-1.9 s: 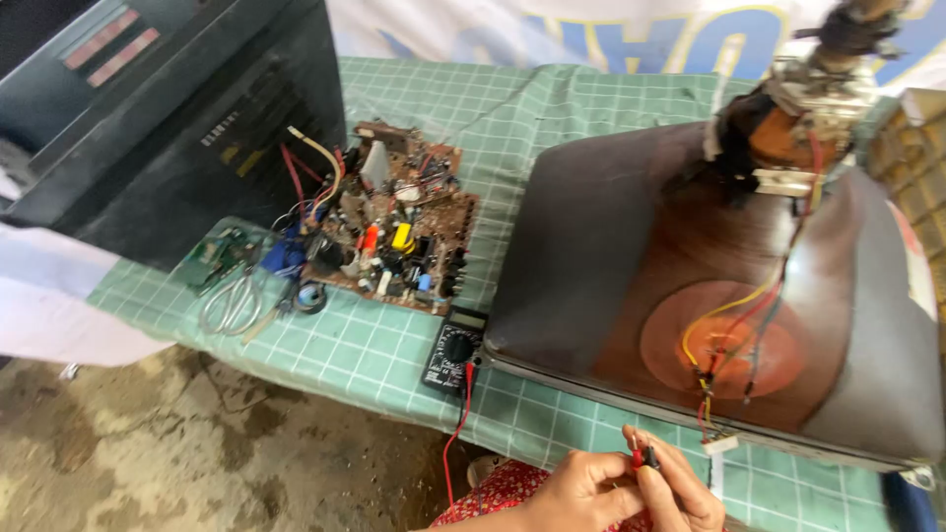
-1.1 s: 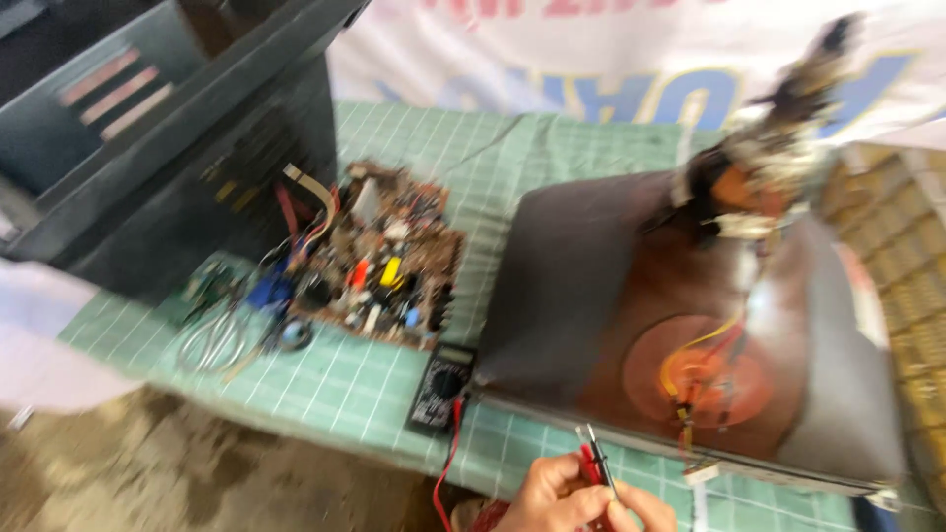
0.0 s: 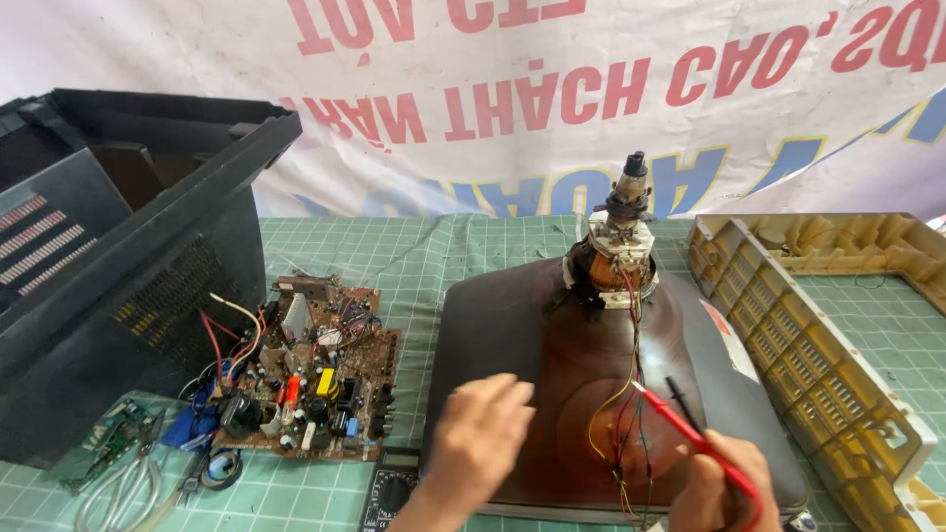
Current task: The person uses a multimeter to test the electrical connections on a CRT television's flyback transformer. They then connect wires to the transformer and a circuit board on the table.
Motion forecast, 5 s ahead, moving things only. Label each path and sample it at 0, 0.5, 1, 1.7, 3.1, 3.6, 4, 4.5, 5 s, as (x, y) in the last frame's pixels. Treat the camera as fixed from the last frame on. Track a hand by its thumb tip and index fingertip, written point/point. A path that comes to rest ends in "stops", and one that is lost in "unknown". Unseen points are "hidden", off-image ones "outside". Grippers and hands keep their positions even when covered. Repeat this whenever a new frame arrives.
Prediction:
red multimeter probe: (695, 437) (716, 412) (673, 436) (609, 406) (564, 274) (567, 273) (575, 276) stops
black multimeter probe: (692, 417) (709, 396) (689, 452) (646, 390) (703, 301) (694, 299) stops
left hand: (528, 410)/(525, 387) (389, 472)/(378, 454) (469, 444)/(455, 416) (601, 396)/(617, 379) (557, 272)/(570, 275) (564, 271)/(573, 270) (576, 276)/(582, 274) stops
right hand: (711, 455)/(710, 435) (739, 440)/(736, 422) (697, 457)/(670, 455) (651, 424)/(656, 412) (732, 298)/(706, 299) (720, 299)/(701, 295) stops

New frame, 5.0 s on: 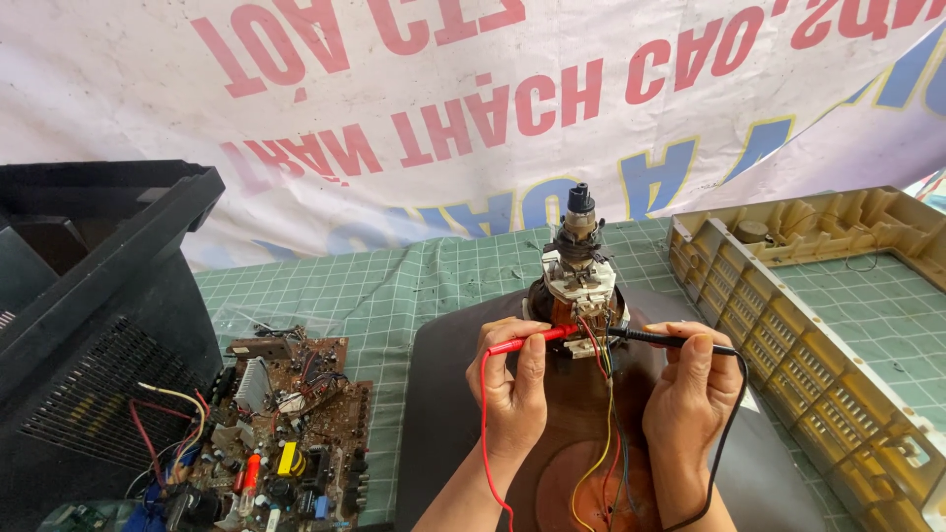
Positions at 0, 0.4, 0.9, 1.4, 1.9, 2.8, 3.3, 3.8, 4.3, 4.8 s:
red multimeter probe: (532, 338) (532, 340) (520, 340) (501, 340) (503, 337) (502, 336) (500, 327) stops
black multimeter probe: (673, 341) (672, 342) (688, 343) (682, 373) (636, 370) (633, 377) (625, 384) stops
left hand: (535, 339)/(541, 334) (536, 339)/(543, 332) (520, 340)/(527, 339) (493, 339)/(506, 336) (500, 336)/(511, 333) (500, 334)/(511, 331) (497, 330)/(500, 324) stops
right hand: (702, 339)/(677, 335) (699, 337)/(674, 332) (724, 343)/(695, 337) (721, 393)/(705, 370) (634, 370)/(630, 360) (627, 377)/(624, 361) (610, 380)/(612, 366) (608, 379)/(606, 369) (605, 374)/(602, 369) (605, 370)/(604, 366)

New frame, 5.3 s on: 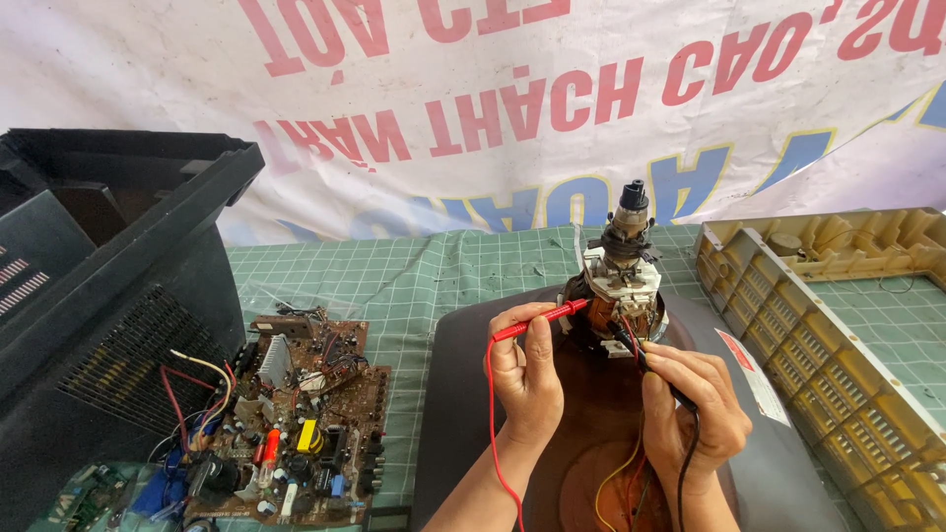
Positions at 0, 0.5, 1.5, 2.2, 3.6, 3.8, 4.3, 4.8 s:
black multimeter probe: (667, 384) (669, 385) (672, 395) (669, 399) (670, 397) (682, 389) (640, 393) (628, 393)
right hand: (651, 365)/(648, 363) (654, 367)/(648, 360) (666, 384)/(657, 371) (660, 384)/(653, 373) (662, 382)/(653, 371) (705, 398)/(688, 389) (631, 399)/(628, 385) (616, 392)/(615, 379)

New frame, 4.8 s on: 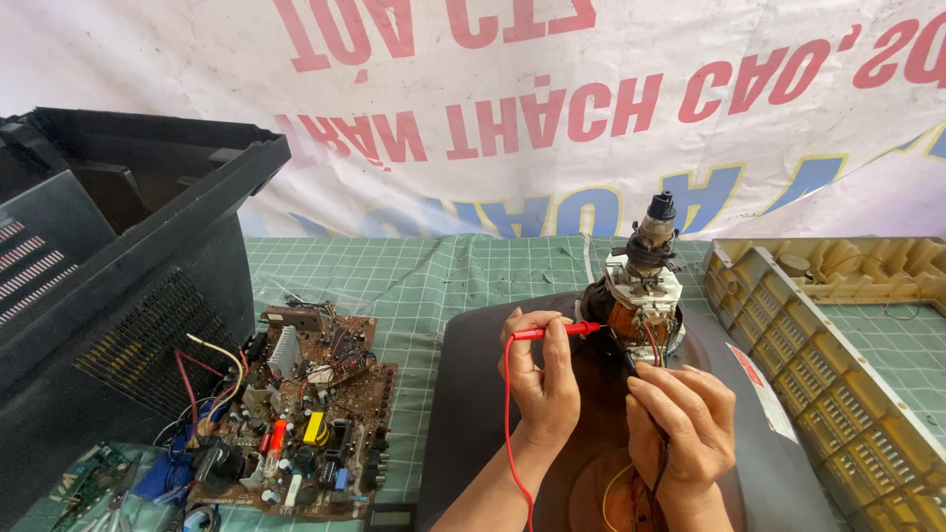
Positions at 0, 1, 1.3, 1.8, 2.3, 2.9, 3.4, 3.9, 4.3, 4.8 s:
red multimeter probe: (556, 331) (569, 337) (570, 337) (572, 338) (567, 339) (568, 342) (573, 349) (602, 352) (611, 351) (623, 359)
black multimeter probe: (646, 399) (653, 398) (653, 395) (655, 397) (651, 400) (651, 401) (713, 426) (716, 391) (721, 394) (733, 390)
left hand: (550, 327)/(561, 327) (566, 332)/(572, 330) (569, 331)/(576, 331) (569, 332)/(575, 333) (566, 334)/(573, 334) (568, 336)/(575, 337) (576, 348)/(583, 341) (605, 350)/(607, 341) (619, 351)/(619, 340) (638, 361)/(635, 343)
right hand: (633, 398)/(632, 385) (647, 400)/(641, 388) (646, 396)/(641, 391) (648, 392)/(641, 390) (648, 397)/(640, 389) (648, 397)/(640, 389) (731, 463)/(725, 445) (725, 408)/(712, 382) (729, 402)/(712, 382) (745, 402)/(729, 379)

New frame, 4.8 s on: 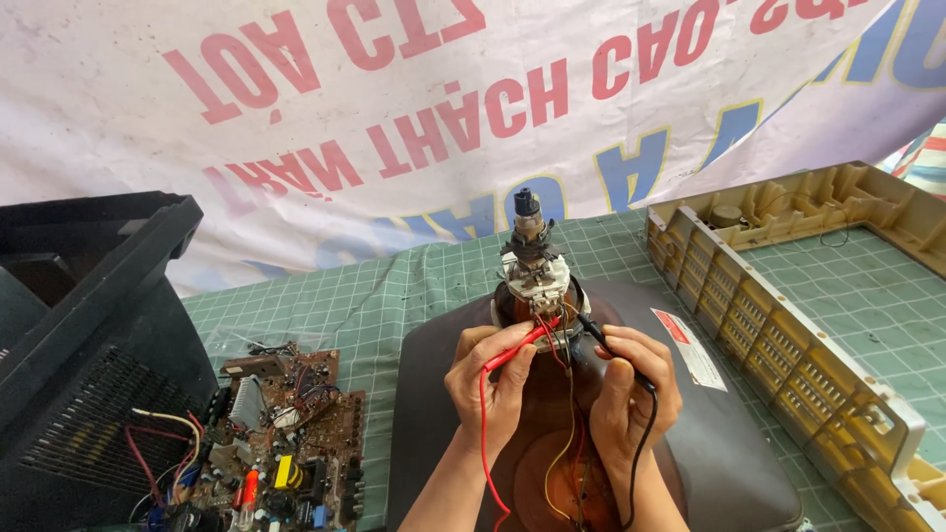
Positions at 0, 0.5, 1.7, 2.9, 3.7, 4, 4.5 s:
red multimeter probe: (516, 347) (526, 344) (537, 346) (538, 349) stops
black multimeter probe: (616, 355) (619, 351) (624, 341) (624, 333) (632, 343) stops
left hand: (530, 346)/(525, 329) (537, 346)/(529, 332) (552, 346)/(547, 340) stops
right hand: (624, 364)/(615, 345) (625, 360)/(614, 341) (636, 349)/(614, 336) (630, 341)/(618, 330) (654, 349)/(631, 345) stops

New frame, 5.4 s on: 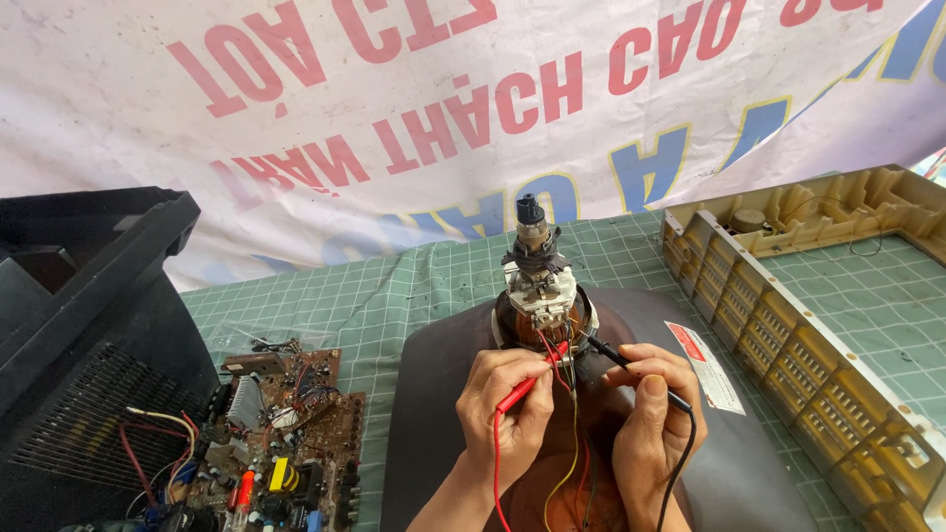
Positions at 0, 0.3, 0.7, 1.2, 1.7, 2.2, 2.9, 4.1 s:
red multimeter probe: (531, 378) (496, 386) (456, 372) (455, 368) (464, 366) (472, 365) stops
black multimeter probe: (637, 372) (636, 373) (632, 377) (617, 347) (629, 353) (630, 354) (624, 360) (622, 366)
left hand: (546, 369)/(546, 364) (503, 377)/(507, 373) (462, 370)/(457, 365) (461, 369)/(464, 366) (468, 366)/(474, 364) (477, 364)/(479, 362) (481, 363)/(483, 362) (485, 364)/(486, 362)
right hand: (658, 378)/(632, 372) (658, 379)/(632, 372) (656, 381)/(631, 374) (648, 357)/(630, 346) (652, 372)/(642, 353) (648, 366)/(635, 353) (641, 373)/(625, 362) (636, 383)/(619, 367)

